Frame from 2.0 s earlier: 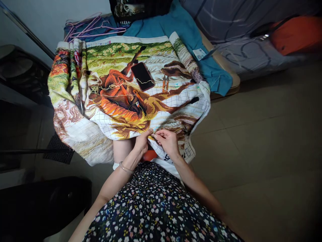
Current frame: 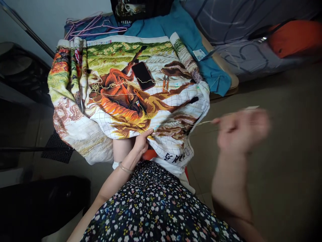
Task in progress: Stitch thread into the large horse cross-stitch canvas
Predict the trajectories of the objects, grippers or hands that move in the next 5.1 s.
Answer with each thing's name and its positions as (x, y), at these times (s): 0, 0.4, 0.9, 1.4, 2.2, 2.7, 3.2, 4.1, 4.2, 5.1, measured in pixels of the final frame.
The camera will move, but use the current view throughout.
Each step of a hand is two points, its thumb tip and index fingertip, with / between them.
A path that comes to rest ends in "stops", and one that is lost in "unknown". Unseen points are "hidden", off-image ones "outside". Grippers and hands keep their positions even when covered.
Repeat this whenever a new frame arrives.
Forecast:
needle with pale yellow thread: (155, 131) (155, 132) (155, 132) (153, 133) (175, 120) (191, 122) (258, 108) (156, 131) (155, 131) (153, 132)

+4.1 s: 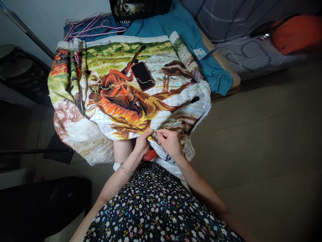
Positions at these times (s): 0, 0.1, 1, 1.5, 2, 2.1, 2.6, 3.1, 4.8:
needle with pale yellow thread: (156, 131) (155, 131) (153, 133) (159, 130) (170, 128) (174, 127) (155, 131) (155, 133) (254, 120)
right hand: (157, 133)/(154, 133) (157, 133)/(154, 134) (155, 132)/(155, 133) (165, 123)/(165, 125) unknown

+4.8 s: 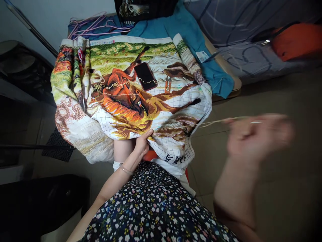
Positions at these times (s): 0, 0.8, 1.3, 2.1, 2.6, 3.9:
needle with pale yellow thread: (256, 122) (155, 132) (153, 134) (154, 130) (257, 114) (153, 134)
right hand: (229, 116)/(221, 125) (158, 133)/(155, 135) (155, 134)/(154, 137) (157, 126)/(156, 128) (253, 115)/(236, 120) (155, 133)/(154, 136)

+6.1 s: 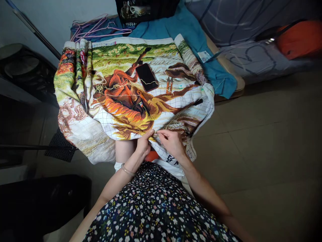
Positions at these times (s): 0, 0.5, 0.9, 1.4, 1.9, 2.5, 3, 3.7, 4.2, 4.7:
needle with pale yellow thread: (156, 132) (154, 134) (154, 134) (155, 131) (246, 112) (156, 132) (155, 133) (152, 134) (155, 131) (155, 131)
right hand: (160, 134)/(155, 134) (156, 134)/(155, 137) (155, 134)/(154, 137) (158, 125)/(157, 128) (244, 115)/(239, 119) (158, 133)/(155, 134) (156, 134)/(156, 136) (155, 134)/(154, 136) (158, 126)/(157, 128) unknown

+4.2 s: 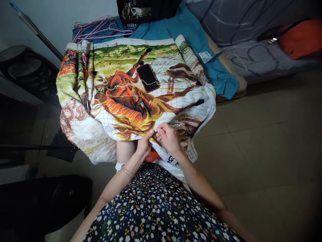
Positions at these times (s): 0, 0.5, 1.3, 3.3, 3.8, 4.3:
large horse cross-stitch canvas: (135, 101) (136, 101) (136, 101) (148, 106) (148, 107) (131, 87)
left hand: (154, 130)/(153, 129) (155, 131)/(151, 126) (156, 132)/(152, 130) (157, 133)/(153, 128) (156, 155)/(150, 151) (145, 121)/(142, 116)

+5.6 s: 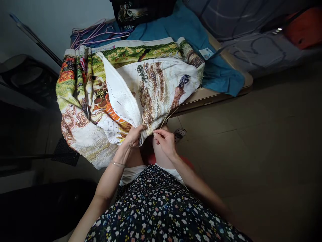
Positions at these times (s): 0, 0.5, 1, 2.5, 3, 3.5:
right hand: (154, 133)/(152, 133) (154, 132)/(152, 133) (154, 133)/(152, 132) (153, 131)/(152, 133) (153, 130)/(152, 132) (153, 129)/(154, 126)

